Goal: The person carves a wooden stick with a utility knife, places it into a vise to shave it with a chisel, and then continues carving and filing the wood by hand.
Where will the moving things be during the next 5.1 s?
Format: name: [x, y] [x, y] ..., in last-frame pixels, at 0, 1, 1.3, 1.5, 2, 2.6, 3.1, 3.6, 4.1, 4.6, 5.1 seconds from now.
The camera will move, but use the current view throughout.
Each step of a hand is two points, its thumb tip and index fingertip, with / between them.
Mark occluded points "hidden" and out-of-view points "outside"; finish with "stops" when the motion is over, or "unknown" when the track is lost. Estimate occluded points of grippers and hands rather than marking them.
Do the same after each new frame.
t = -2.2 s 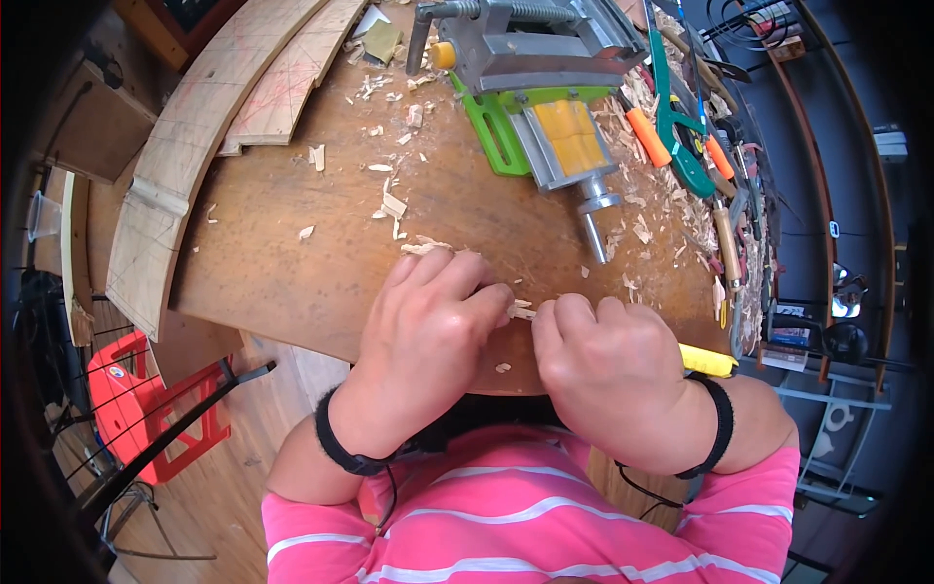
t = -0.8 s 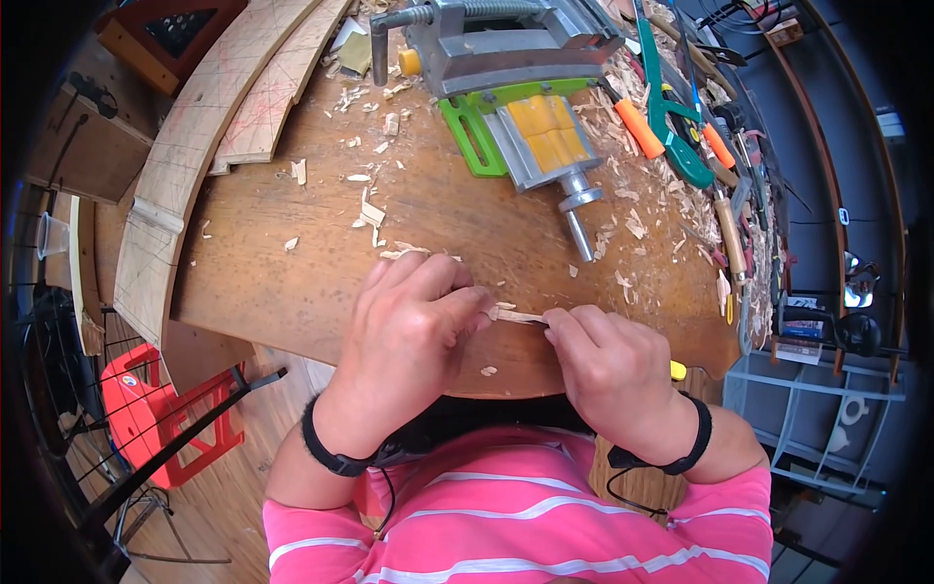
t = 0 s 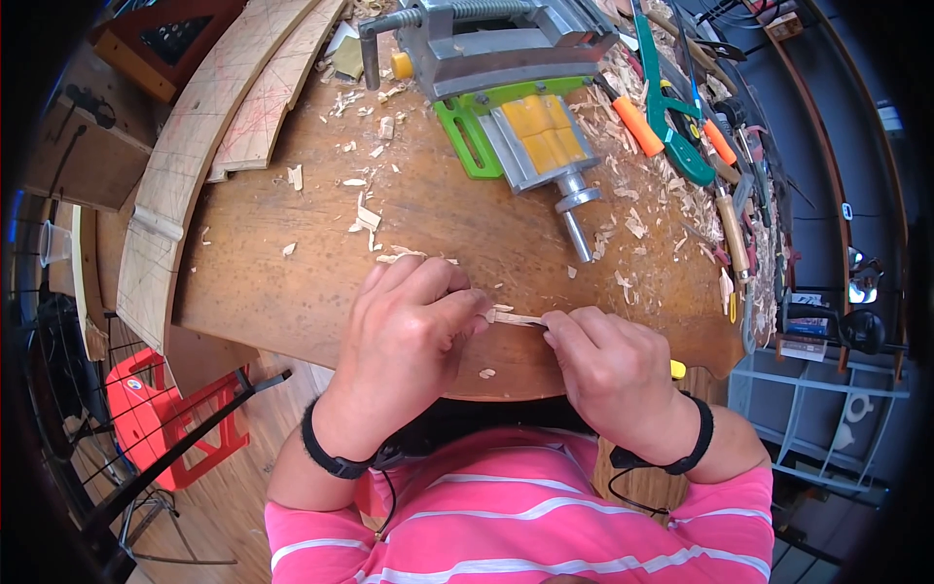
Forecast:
yellow utility knife: [616, 349] [620, 353] [625, 356] [629, 353] [628, 354] [619, 346] [656, 345] [626, 348] [630, 347] [637, 355] [640, 355]
right hand: [569, 349]/[555, 321] [568, 358]/[558, 322] [565, 363]/[562, 334] [563, 359]/[563, 342] [560, 359]/[560, 338] [568, 347]/[554, 323] [606, 341]/[597, 321] [575, 344]/[567, 328] [578, 345]/[571, 331] [581, 367]/[574, 338] [570, 367]/[574, 350]

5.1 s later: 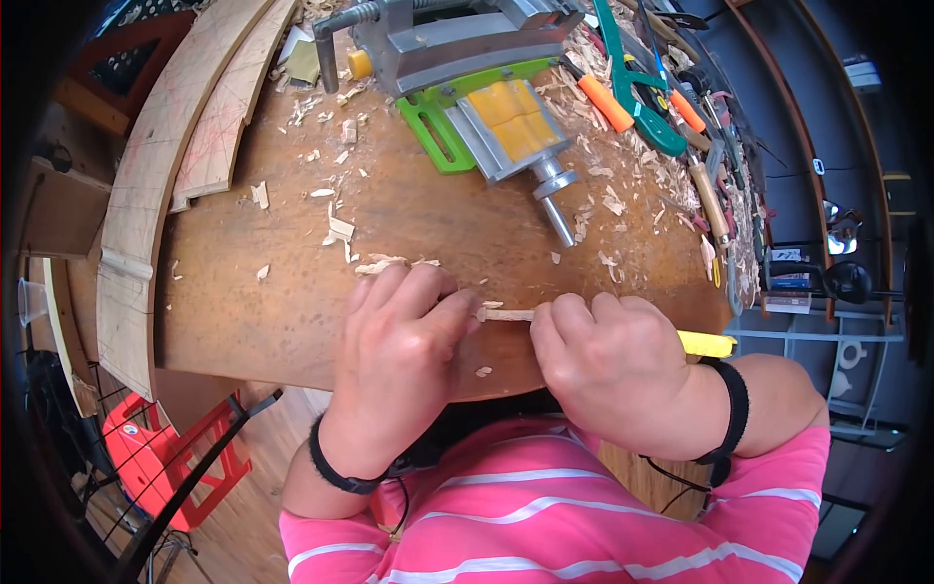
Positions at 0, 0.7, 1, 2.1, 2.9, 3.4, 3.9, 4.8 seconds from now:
yellow utility knife: [636, 334] [638, 329] [629, 327] [628, 332] [650, 317] [638, 321] [636, 320] [648, 329]
right hand: [567, 355]/[569, 338] [587, 331]/[583, 318] [579, 333]/[572, 319] [575, 346]/[573, 324] [603, 322]/[600, 312] [586, 330]/[584, 318] [589, 329]/[582, 317] [587, 350]/[595, 338]

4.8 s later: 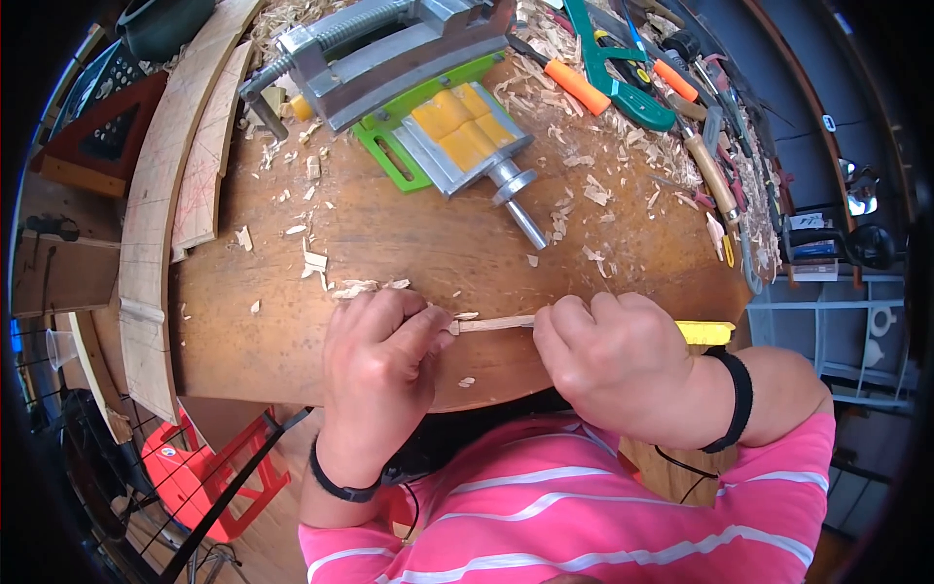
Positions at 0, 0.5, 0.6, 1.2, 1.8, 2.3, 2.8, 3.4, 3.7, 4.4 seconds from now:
yellow utility knife: [635, 328] [631, 328] [627, 328] [634, 310] [625, 316] [625, 316] [626, 315] [640, 332] [639, 331] [636, 318]
right hand: [569, 355]/[576, 342] [565, 355]/[567, 333] [573, 350]/[568, 328] [579, 322]/[572, 310] [575, 331]/[566, 315] [582, 333]/[566, 317] [583, 331]/[569, 313] [579, 353]/[578, 340] [565, 358]/[574, 339] [584, 326]/[581, 313]

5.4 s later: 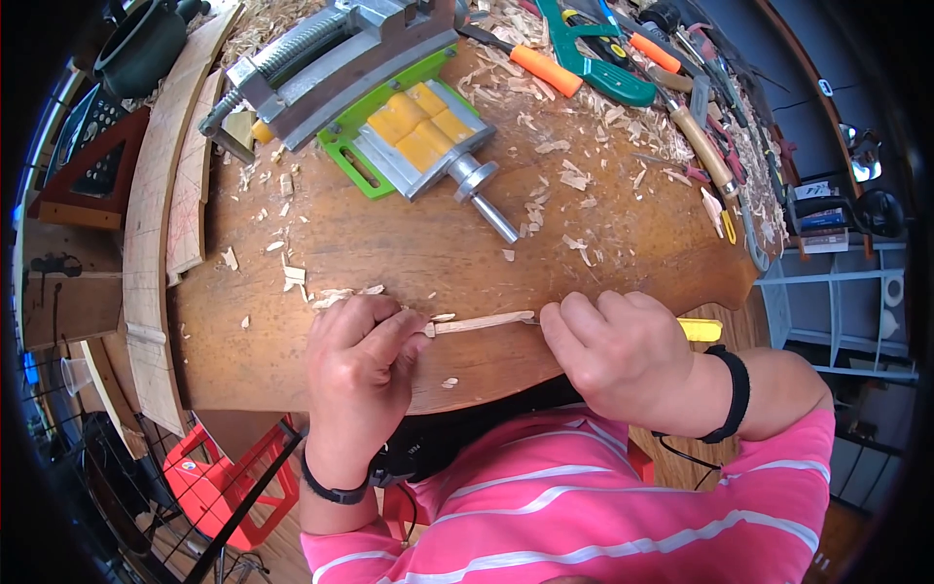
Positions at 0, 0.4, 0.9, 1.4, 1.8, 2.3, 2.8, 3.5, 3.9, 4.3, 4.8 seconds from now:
yellow utility knife: [625, 326] [643, 318] [624, 315] [617, 311] [619, 312] [622, 315] [631, 320] [618, 320] [617, 312] [649, 301] [619, 223]
left hand: [414, 345]/[419, 323] [414, 340]/[413, 326] [415, 341]/[413, 324] [414, 343]/[417, 324] [411, 346]/[418, 324] [415, 343]/[418, 324] [415, 341]/[418, 321] [412, 344]/[419, 322] [412, 345]/[417, 321] [413, 344]/[419, 321] [431, 332]/[427, 308]
right hand: [573, 349]/[568, 325] [565, 350]/[573, 338] [559, 329]/[553, 315] [563, 326]/[556, 316] [571, 323]/[564, 313] [584, 327]/[569, 312] [579, 343]/[581, 326] [577, 338]/[567, 319] [571, 330]/[568, 319] [608, 305]/[609, 294] [601, 252]/[601, 213]

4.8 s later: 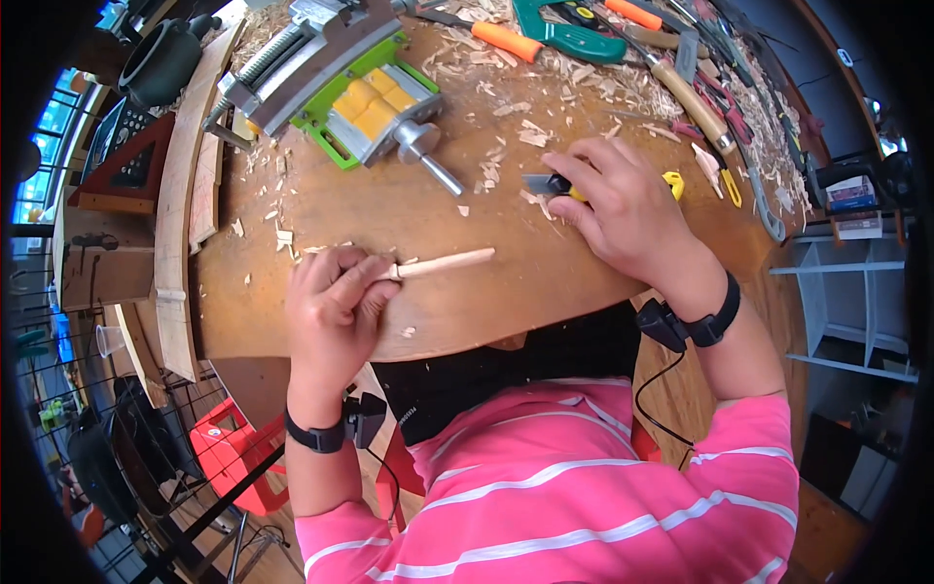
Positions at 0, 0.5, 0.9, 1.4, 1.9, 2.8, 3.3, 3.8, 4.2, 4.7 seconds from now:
small carved wooden stick: [428, 266] [425, 262] [425, 262] [425, 262] [431, 262] [489, 233] [487, 232] [482, 231] stops
yellow utility knife: [606, 185] [598, 191] [598, 191] [598, 191] [605, 195] [616, 254] [601, 242] [594, 246] [596, 245] [607, 231]
left hand: [393, 284]/[385, 261] [488, 413]/[501, 381] [487, 365]/[492, 332] [454, 420]/[438, 378] [390, 289]/[385, 251] [437, 235]/[447, 206] [434, 236]/[441, 212] stops
right hand: [562, 206]/[556, 166] [557, 377]/[547, 357] [533, 385]/[520, 361] [580, 355]/[573, 324] [589, 234]/[581, 177] [531, 245]/[525, 220] [516, 234]/[498, 209] [530, 243]/[503, 210] [527, 249]/[501, 213] [499, 242]/[496, 238]

